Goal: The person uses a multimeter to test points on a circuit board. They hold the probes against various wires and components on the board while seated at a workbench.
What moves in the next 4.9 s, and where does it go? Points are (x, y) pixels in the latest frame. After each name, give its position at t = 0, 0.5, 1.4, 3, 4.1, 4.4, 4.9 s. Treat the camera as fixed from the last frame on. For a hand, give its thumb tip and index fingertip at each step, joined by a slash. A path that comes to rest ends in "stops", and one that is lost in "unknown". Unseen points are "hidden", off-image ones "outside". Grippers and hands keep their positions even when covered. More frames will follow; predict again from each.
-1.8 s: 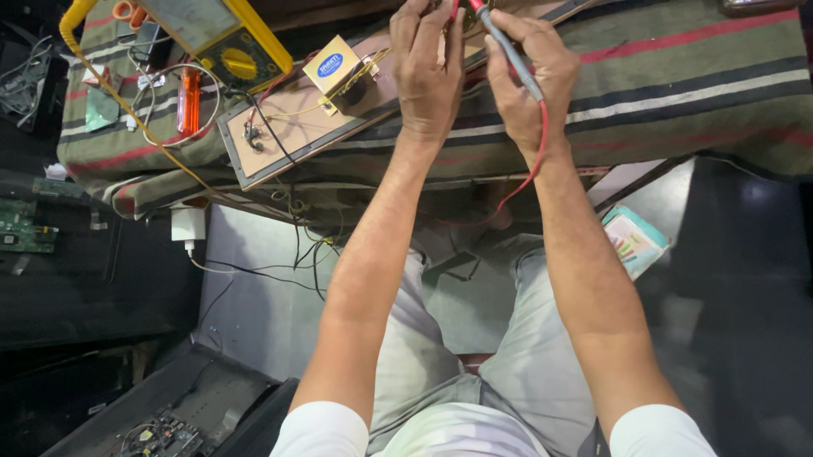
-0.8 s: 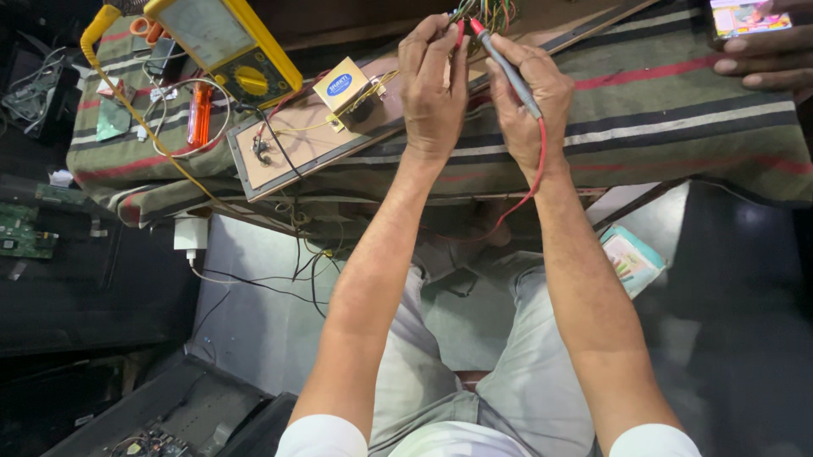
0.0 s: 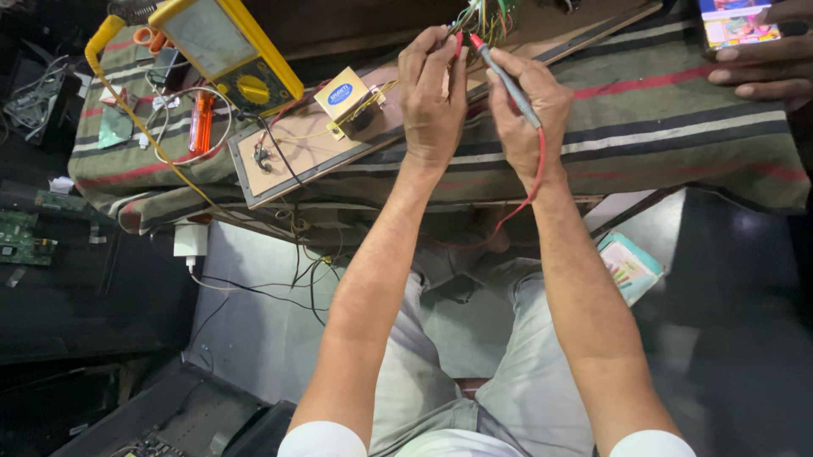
grey and red multimeter probe with red lead: (507, 81) (509, 81) (511, 81) (570, 51) (510, 109) (502, 114) (499, 112)
right hand: (493, 76)/(496, 51) (493, 71)/(496, 48) (496, 70)/(499, 49) (545, 13)/outside (493, 84)/(498, 81) (486, 89)/(489, 80) (483, 90)/(484, 76)

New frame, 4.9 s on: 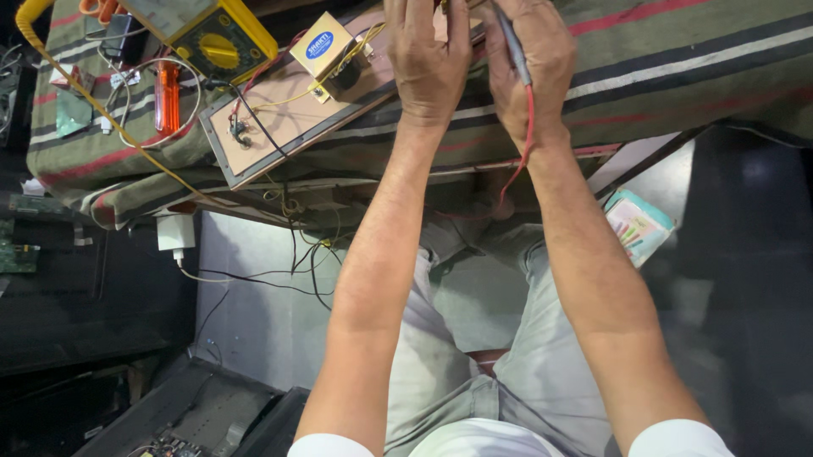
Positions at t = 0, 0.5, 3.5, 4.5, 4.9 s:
grey and red multimeter probe with red lead: (512, 42) (516, 37) outside outside outside
left hand: outside outside outside (437, 26)/outside (446, 23)/(430, 3)
right hand: (490, 16)/outside (495, 9)/outside outside outside outside

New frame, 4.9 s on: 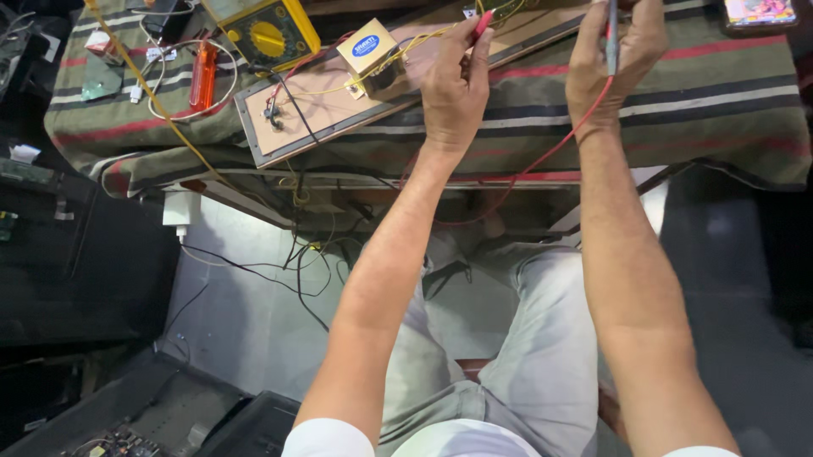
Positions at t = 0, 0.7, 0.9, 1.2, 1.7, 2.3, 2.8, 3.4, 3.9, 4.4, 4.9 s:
grey and red multimeter probe with red lead: (612, 32) (617, 32) (617, 33) (617, 35) (619, 36) (621, 39) (615, 43) (588, 39) (571, 32) (566, 28) (568, 24)
red-tipped multimeter probe: (481, 27) (484, 29) (484, 29) (483, 27) (484, 27) (485, 29) (501, 10) (501, 4) (502, 3) outside outside
left hand: (487, 39)/(476, 20) (491, 41)/(480, 25) (491, 41)/(479, 23) (490, 41)/(478, 20) (491, 41)/(479, 20) (492, 41)/(480, 20) (509, 9)/outside (504, 13)/outside (505, 11)/outside (506, 9)/outside (509, 6)/outside
right hand: outside outside outside outside outside/(617, 11) outside/(614, 17) (606, 6)/(610, 16) (567, 6)/(566, 1) (554, 10)/(553, 6) (552, 10)/(552, 3) (552, 7)/outside

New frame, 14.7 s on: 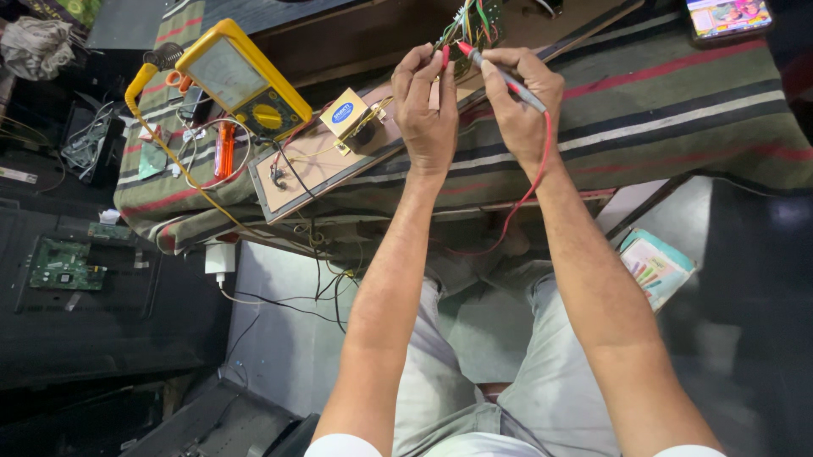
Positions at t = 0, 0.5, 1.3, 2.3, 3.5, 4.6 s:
grey and red multimeter probe with red lead: (504, 77) (508, 84) (505, 81) (506, 81) (507, 82) (490, 87)
red-tipped multimeter probe: (445, 58) (445, 59) (444, 59) (445, 57) (447, 54) (408, 70)
left hand: (450, 68)/(441, 54) (451, 69)/(441, 55) (449, 70)/(439, 54) (451, 68)/(442, 52) (453, 66)/(444, 48) (417, 74)/(407, 61)
right hand: (488, 65)/(485, 56) (493, 66)/(491, 66) (488, 65)/(486, 62) (488, 65)/(486, 62) (488, 64)/(488, 62) (473, 77)/(475, 65)

